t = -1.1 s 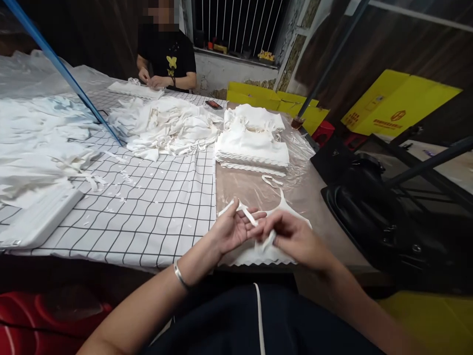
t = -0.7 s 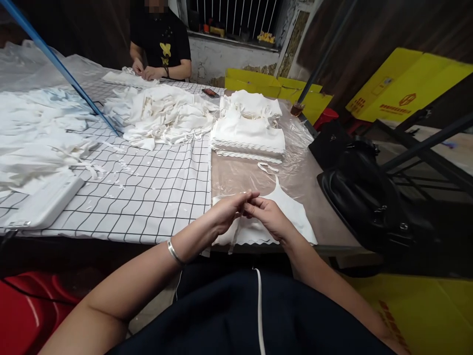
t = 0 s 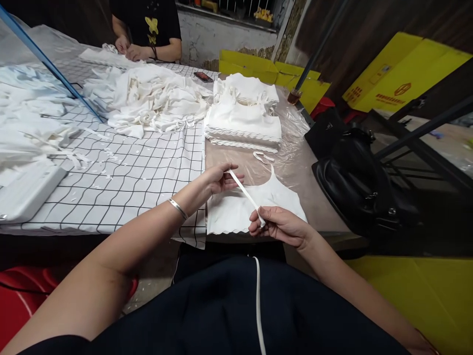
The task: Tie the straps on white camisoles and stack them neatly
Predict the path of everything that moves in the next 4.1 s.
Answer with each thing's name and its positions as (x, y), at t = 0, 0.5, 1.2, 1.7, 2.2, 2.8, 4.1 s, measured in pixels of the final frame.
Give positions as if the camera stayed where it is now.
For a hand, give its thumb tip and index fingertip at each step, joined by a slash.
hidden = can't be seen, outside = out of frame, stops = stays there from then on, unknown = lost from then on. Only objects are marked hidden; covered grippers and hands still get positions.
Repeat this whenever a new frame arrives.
left hand: (231, 165)/(237, 167) (235, 187)/(228, 192) (245, 197)/(241, 200) (243, 196)/(241, 201) (243, 197)/(239, 202) stops
right hand: (255, 209)/(252, 219) (261, 175)/(264, 174) (245, 181)/(249, 184) (239, 191)/(243, 194) (239, 190)/(245, 195) (247, 190)/(251, 194) (237, 172)/(239, 170)

